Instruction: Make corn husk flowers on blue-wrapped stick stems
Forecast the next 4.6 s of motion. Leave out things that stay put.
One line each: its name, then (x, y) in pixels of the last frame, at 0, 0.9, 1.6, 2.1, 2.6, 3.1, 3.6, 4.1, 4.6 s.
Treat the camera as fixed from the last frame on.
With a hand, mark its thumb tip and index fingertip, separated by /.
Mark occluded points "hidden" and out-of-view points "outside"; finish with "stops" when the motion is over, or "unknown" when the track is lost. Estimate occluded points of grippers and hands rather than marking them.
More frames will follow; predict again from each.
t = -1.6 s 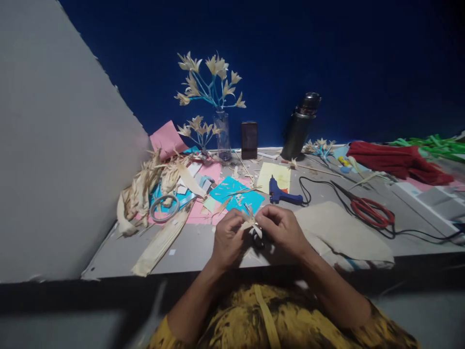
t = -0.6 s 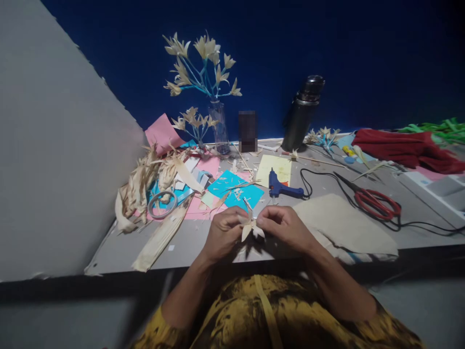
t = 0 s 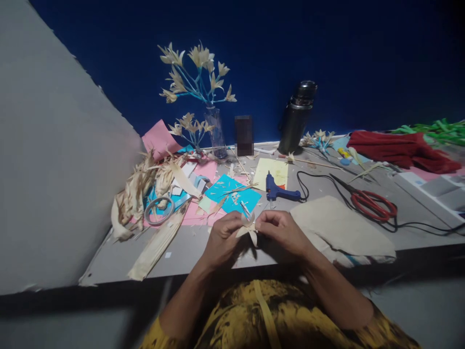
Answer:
corn husk flower: (249, 230) (242, 189) (247, 185) (232, 174) (222, 168) (209, 164) (188, 162) (201, 159) (199, 158)
left hand: (251, 228)/(255, 235) (254, 191)/(251, 196) (248, 190)/(245, 192) (234, 182)/(230, 182) (229, 176)/(223, 179) (217, 170)/(211, 172) (203, 166)/(194, 170) (208, 169)/(202, 171) (207, 168)/(201, 171)
right hand: (254, 225)/(259, 233) (245, 197)/(249, 198) (241, 192)/(245, 197) (249, 194)/(245, 196) (275, 161)/(272, 161) (288, 151)/(285, 150) (321, 130)/(312, 137) (252, 181)/(251, 179) (243, 181)/(240, 182)

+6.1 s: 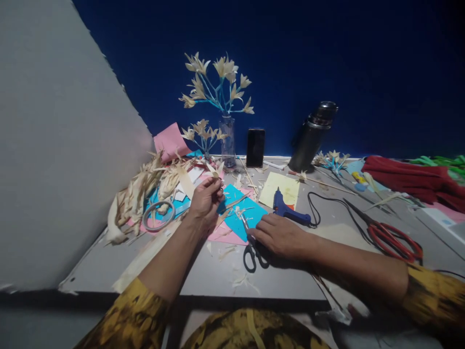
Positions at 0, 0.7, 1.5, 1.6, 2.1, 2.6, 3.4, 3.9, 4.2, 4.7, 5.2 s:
corn husk flower: (215, 172) (233, 188) (229, 182) stops
left hand: (225, 182)/(217, 183) (243, 196)/(235, 192) (233, 189)/(232, 190) (233, 189)/(232, 190) (235, 192)/(232, 192) (237, 191)/(231, 193) (238, 191)/(234, 193) stops
right hand: (258, 241)/(252, 237) (251, 200)/(247, 193) (245, 201)/(241, 204) (244, 205)/(240, 209) (244, 204)/(244, 211) (244, 206)/(244, 212) (247, 208)/(246, 214) stops

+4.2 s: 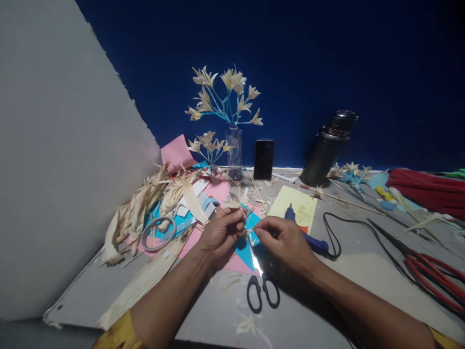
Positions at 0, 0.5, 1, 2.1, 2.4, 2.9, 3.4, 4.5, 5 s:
corn husk flower: (238, 198) (238, 198) (238, 198) (240, 199) (240, 199) (240, 200) (242, 204) (245, 205) (248, 206)
left hand: (247, 212)/(243, 215) (245, 211)/(241, 211) (247, 211)/(242, 213) (249, 214)/(245, 216) (250, 214)/(244, 215) (249, 214)/(245, 217) (252, 216)/(247, 217) (252, 218)/(250, 216) (255, 218)/(248, 227)

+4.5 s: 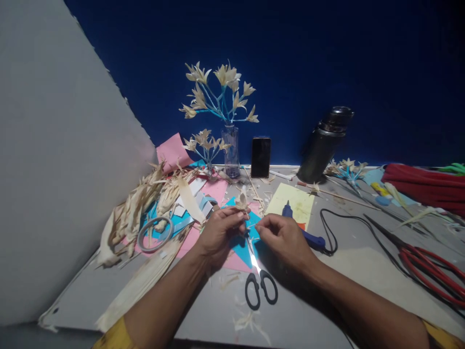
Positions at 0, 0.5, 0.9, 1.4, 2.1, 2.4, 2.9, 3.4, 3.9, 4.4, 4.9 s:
corn husk flower: (242, 204) (244, 205) (248, 210) (249, 214) (249, 220) (248, 219) (250, 210) (249, 213) (241, 220) (236, 208) (242, 206)
left hand: (249, 216)/(247, 214) (252, 216)/(245, 225) (255, 218)/(250, 228) (252, 221)/(250, 233) (255, 225)/(250, 231) (252, 224)/(250, 229) (253, 224)/(252, 228) (255, 224)/(252, 234) (254, 229)/(249, 235) (240, 220)/(246, 227) (239, 214)/(244, 221)
right hand: (259, 230)/(259, 237) (257, 230)/(259, 237) (257, 225)/(258, 235) (258, 223)/(256, 228) (256, 226)/(253, 232) (257, 226)/(254, 232) (257, 225)/(256, 231) (257, 226)/(255, 231) (256, 231)/(252, 235) (257, 227)/(254, 222) (261, 223)/(257, 225)

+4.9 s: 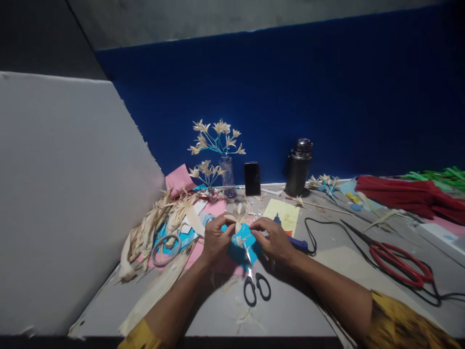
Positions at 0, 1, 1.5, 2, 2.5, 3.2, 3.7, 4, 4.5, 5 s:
corn husk flower: (238, 218) (226, 206) (232, 207) (216, 202) (224, 222) (229, 225) (233, 230) stops
black-handled scissors: (254, 277) (254, 277) (254, 277) (254, 277) (252, 280) (264, 278) (277, 283) (277, 275) (262, 264) (254, 269)
left hand: (235, 224)/(239, 228) (234, 215)/(230, 218) (239, 219)/(235, 218) (228, 215)/(221, 217) (231, 234)/(226, 235) (237, 240)/(236, 243) (209, 219)/(209, 211) (210, 220)/(209, 220) (196, 202)/(194, 203) (211, 233)/(210, 218)
right hand: (253, 231)/(251, 233) (246, 244)/(246, 247) (245, 250)/(245, 250) (248, 239)/(251, 245) (249, 281)/(257, 273) (273, 287)/(280, 296) (274, 297)/(274, 301) (280, 294)/(276, 299) (273, 277)/(258, 288) (264, 282)/(252, 292)

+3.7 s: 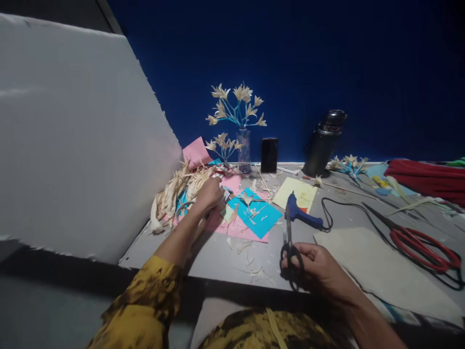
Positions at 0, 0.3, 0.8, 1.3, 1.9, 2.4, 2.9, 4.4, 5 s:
black-handled scissors: (289, 247) (291, 240) (277, 229) (269, 233) (226, 195) (296, 202) (274, 191) (241, 179) (228, 252)
light blue ribbon strip: hidden hidden hidden (231, 197) (203, 194) (270, 230) (252, 223) (196, 232) (194, 257)
small white box: hidden hidden (217, 184) (215, 182) (205, 181) (167, 181) (117, 303) (142, 213) (142, 213)
left hand: (224, 189)/(224, 183) (225, 191)/(224, 191) (212, 172)/(210, 173) (226, 201)/(224, 188) (201, 189)/(206, 181) (163, 187)/(166, 184) (113, 307)/(123, 297) (198, 216)/(198, 219) (211, 243)/(206, 212)
right hand: (287, 257)/(284, 261) (294, 255)/(288, 259) (288, 241)/(271, 249) (279, 243)/(265, 251) (216, 209)/(220, 200) (288, 243)/(278, 225) (267, 213)/(268, 208) (231, 190)/(235, 190) (225, 277)/(228, 279)

